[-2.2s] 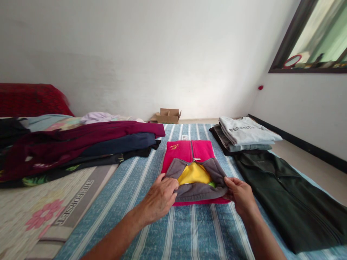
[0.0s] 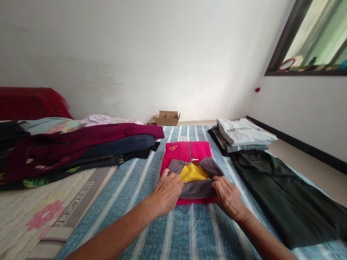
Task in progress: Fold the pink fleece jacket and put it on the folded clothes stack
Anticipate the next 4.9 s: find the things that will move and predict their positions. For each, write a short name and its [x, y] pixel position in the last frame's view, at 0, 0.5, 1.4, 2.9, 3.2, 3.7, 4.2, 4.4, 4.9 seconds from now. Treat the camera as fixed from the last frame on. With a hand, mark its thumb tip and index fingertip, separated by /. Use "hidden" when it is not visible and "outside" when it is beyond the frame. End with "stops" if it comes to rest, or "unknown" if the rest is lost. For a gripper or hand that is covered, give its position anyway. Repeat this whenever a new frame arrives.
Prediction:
left hand: [178, 196]/[181, 191] [185, 193]/[190, 189] [184, 188]/[186, 190] [200, 185]/[202, 189] [200, 186]/[202, 189] [198, 188]/[201, 191] [215, 194]/[212, 189] [212, 191]/[212, 190] [214, 186]/[212, 192]
right hand: [219, 186]/[213, 191] [217, 185]/[212, 190] [210, 192]/[218, 180] [219, 184]/[221, 182] [219, 180]/[219, 183] [222, 178]/[223, 182] [221, 178]/[222, 182] stops

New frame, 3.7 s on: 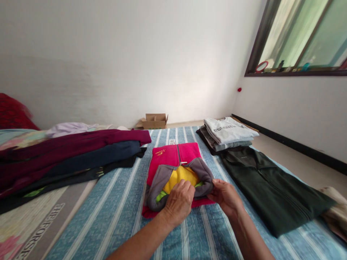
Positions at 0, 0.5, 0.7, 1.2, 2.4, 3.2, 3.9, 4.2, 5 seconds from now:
left hand: [189, 194]/[192, 197] [206, 198]/[203, 193] [203, 195]/[203, 194] [204, 189]/[203, 196] [202, 178]/[203, 179] [200, 176]/[200, 178] [197, 173]/[197, 177] [197, 174]/[196, 178] [161, 191]/[159, 183]
right hand: [212, 180]/[213, 184] [211, 180]/[212, 184] [210, 181]/[211, 183] [210, 181]/[211, 183] [211, 192]/[207, 188] [210, 186]/[207, 189] [209, 188]/[207, 190] [204, 182]/[203, 182] [181, 176]/[177, 174]

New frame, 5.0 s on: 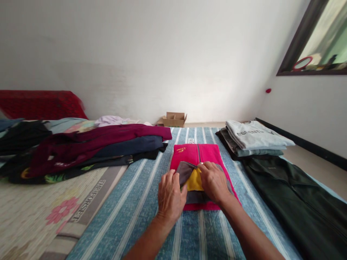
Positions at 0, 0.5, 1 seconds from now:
left hand: [182, 184]/[180, 175] [180, 189]/[181, 183] [178, 190]/[183, 187]
right hand: [202, 173]/[198, 171] [189, 165]/[186, 160] [192, 167]/[188, 166]

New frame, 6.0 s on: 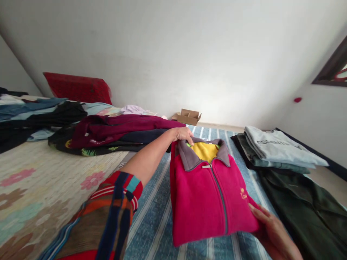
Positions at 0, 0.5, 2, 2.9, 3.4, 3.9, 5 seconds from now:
left hand: [193, 146]/[195, 144] [183, 153]/[178, 154] [182, 167]/[179, 166] [178, 166]/[175, 161] [219, 202]/[211, 178] [213, 219]/[204, 179] [213, 213]/[199, 183]
right hand: [247, 206]/[245, 201] [244, 198]/[244, 205] [226, 173]/[230, 175] [203, 185]/[211, 173] [205, 186]/[210, 173] [204, 185]/[210, 174] [213, 193]/[216, 179]

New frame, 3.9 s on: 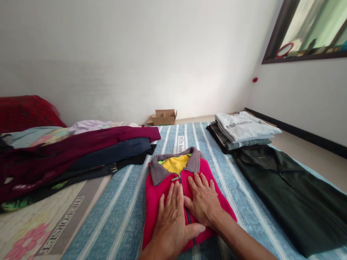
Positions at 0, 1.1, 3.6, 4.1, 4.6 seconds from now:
left hand: [197, 226]/[182, 185] [194, 221]/[177, 192] unknown
right hand: [181, 194]/[188, 177] [190, 200]/[194, 181] [287, 191]/[294, 184] [291, 190]/[303, 192] [242, 183]/[242, 178]

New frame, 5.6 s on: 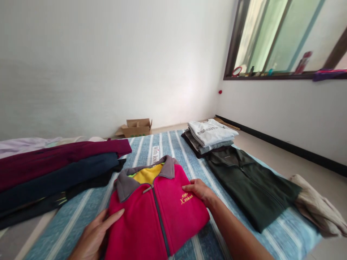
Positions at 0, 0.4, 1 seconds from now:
pink fleece jacket with gray collar: [156, 208] [179, 192] [260, 165]
left hand: [125, 210]/[127, 201] [147, 194]/[140, 182] [236, 162]/[228, 159]
right hand: [183, 189]/[186, 187] [204, 172]/[203, 166] [272, 154]/[265, 152]

